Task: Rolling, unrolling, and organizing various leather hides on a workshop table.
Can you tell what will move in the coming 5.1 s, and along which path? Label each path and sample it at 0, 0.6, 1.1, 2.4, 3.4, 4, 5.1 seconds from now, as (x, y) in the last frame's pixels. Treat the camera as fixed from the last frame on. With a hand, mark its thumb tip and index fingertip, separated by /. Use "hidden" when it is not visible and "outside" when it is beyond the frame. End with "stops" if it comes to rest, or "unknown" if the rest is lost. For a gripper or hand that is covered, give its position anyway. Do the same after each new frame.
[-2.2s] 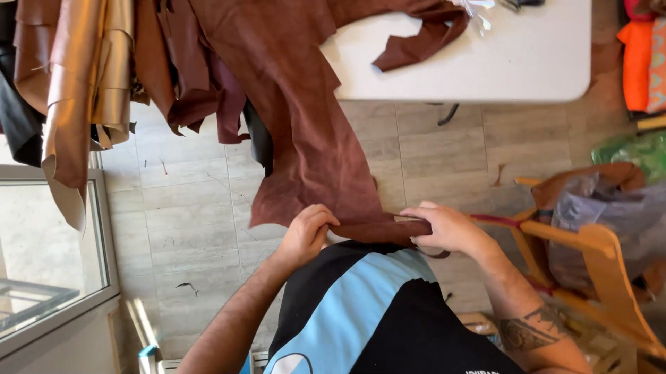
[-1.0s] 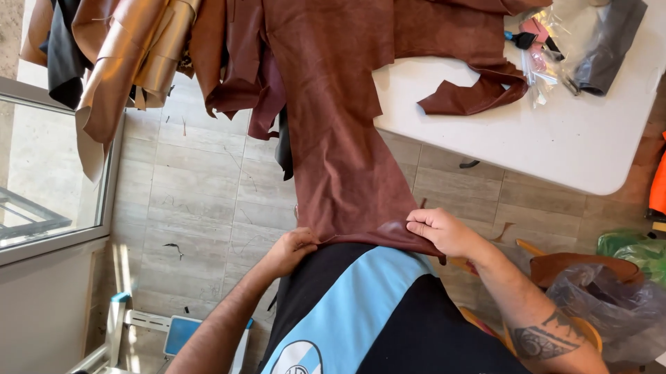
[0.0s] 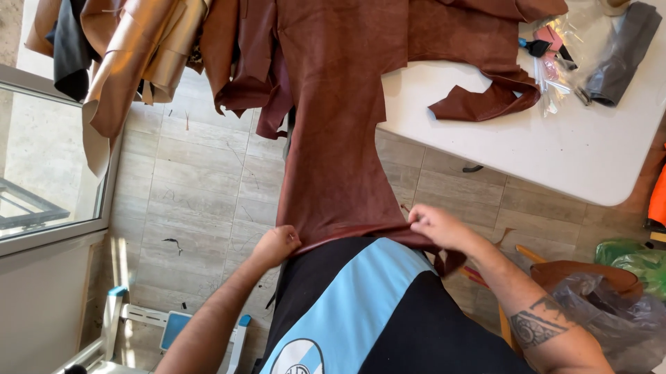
large reddish-brown leather hide: (338, 104) (345, 92) (345, 87) (359, 30) outside outside outside
left hand: (299, 244)/(297, 243) (301, 219)/(306, 221) (326, 238)/(324, 237) (324, 159)/(327, 156) (348, 93)/(341, 111) (357, 95)/(337, 114) (345, 102)/(331, 108)
right hand: (413, 228)/(410, 224) (410, 212)/(405, 214) (410, 230)/(400, 236) (429, 145)/(418, 145) (386, 101)/(381, 116) (392, 74)/(407, 97) (381, 87)/(385, 94)

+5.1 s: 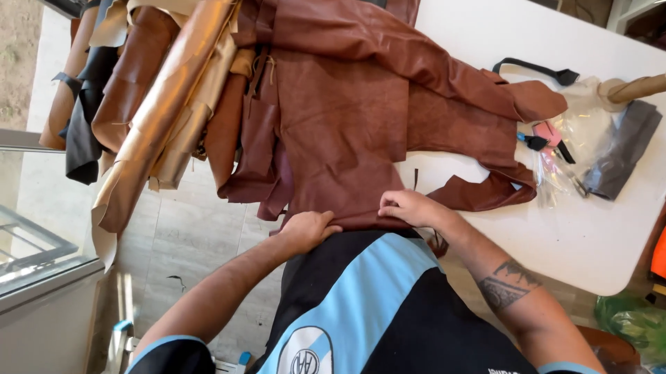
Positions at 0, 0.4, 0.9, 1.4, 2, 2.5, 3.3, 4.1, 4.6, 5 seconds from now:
large reddish-brown leather hide: (369, 114) (372, 113) (377, 119) (378, 124) (392, 129) (387, 132) (403, 132) (402, 152) (399, 155) (393, 150)
left hand: (342, 228)/(329, 225) (322, 229)/(335, 204) (327, 226)/(346, 195) (328, 206)/(341, 185) (318, 220)/(328, 204) (317, 207)/(326, 197) (364, 160)/(383, 148) (330, 210)/(351, 180) (338, 208)/(362, 177) (337, 189)/(356, 167)
right hand: (376, 211)/(381, 211) (372, 208)/(374, 211) (367, 203)/(369, 210) (371, 193)/(375, 192) (377, 211)/(380, 197) (365, 210)/(373, 192) (378, 144)/(372, 155) (372, 182)/(380, 197) (382, 181)/(381, 191) (388, 165)/(393, 147)

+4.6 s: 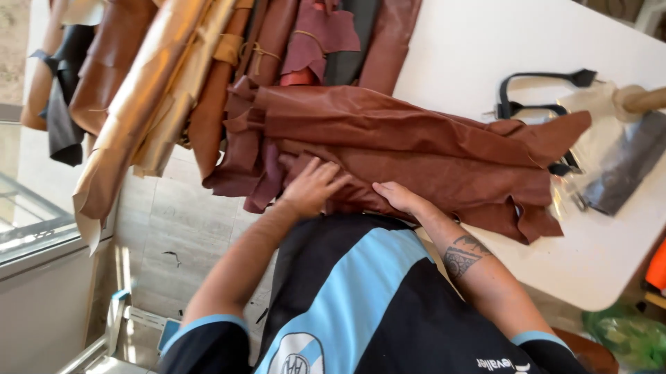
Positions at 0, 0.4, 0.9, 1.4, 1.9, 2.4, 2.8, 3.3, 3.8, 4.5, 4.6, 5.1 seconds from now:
large reddish-brown leather hide: (390, 156) (385, 149) (378, 149) (405, 127) (414, 144) (403, 147) (398, 149) (402, 146) (380, 140) (386, 147) (384, 145) (375, 151)
left hand: (322, 206)/(349, 177) (324, 184)/(345, 163) (336, 196)/(340, 189) (339, 197)/(329, 189) (329, 218)/(329, 193) (298, 219)/(295, 197) (280, 203)/(275, 200) (288, 181)/(283, 178) (249, 80)/(253, 45) (326, 187)/(311, 186) (322, 195)/(313, 187) (304, 187)/(288, 182)
right hand: (370, 182)/(369, 190) (378, 165)/(384, 147) (410, 84)/(397, 85) (366, 211)/(366, 181) (365, 186)/(368, 203) (417, 202)/(413, 189) (476, 206)/(474, 196) (456, 184)/(459, 172) (390, 209)/(390, 204) (390, 190)/(397, 183) (386, 205)/(390, 191) (407, 193)/(411, 179)

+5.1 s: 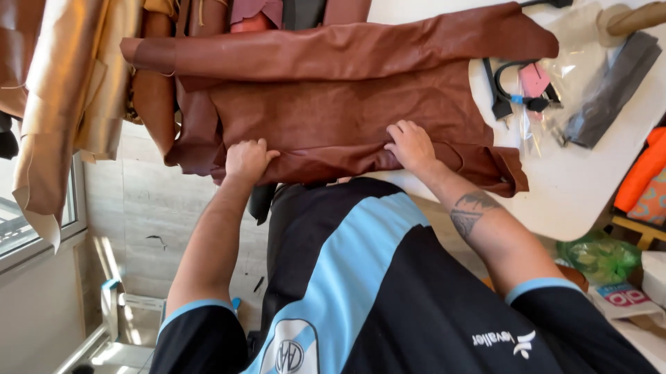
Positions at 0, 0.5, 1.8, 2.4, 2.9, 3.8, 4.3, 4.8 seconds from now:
large reddish-brown leather hide: (349, 106) (345, 103) (348, 115) (341, 114) (354, 107) (358, 125) (335, 93) (326, 84)
left hand: (277, 153)/(259, 150) (253, 171)/(254, 172) (248, 165)/(244, 145) (247, 171)/(255, 155) (258, 153)/(252, 143) (264, 133)/(257, 145) (254, 103)/(258, 107) unknown
right hand: (386, 148)/(390, 133) (390, 155)/(388, 154) (478, 126)/(491, 111) (508, 178)/(505, 171) (391, 164)/(401, 125) (412, 88)/(421, 97) (395, 91)/(392, 98) (361, 156)/(362, 148)

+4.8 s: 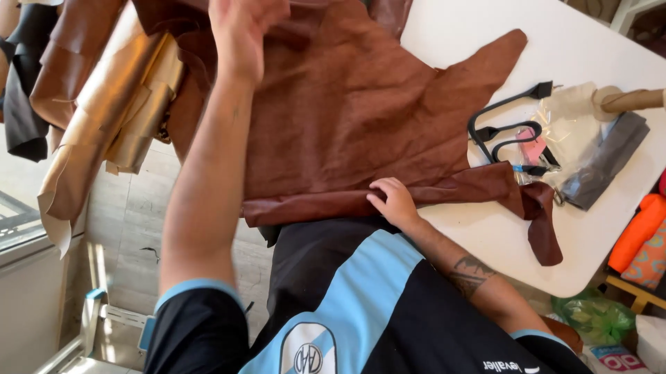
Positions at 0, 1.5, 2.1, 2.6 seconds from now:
large reddish-brown leather hide: (343, 125) (331, 121) (332, 138) (343, 140)
right hand: (369, 194)/(371, 186) (419, 163)/(421, 149) (432, 171)/(425, 165) (418, 173)/(406, 147)

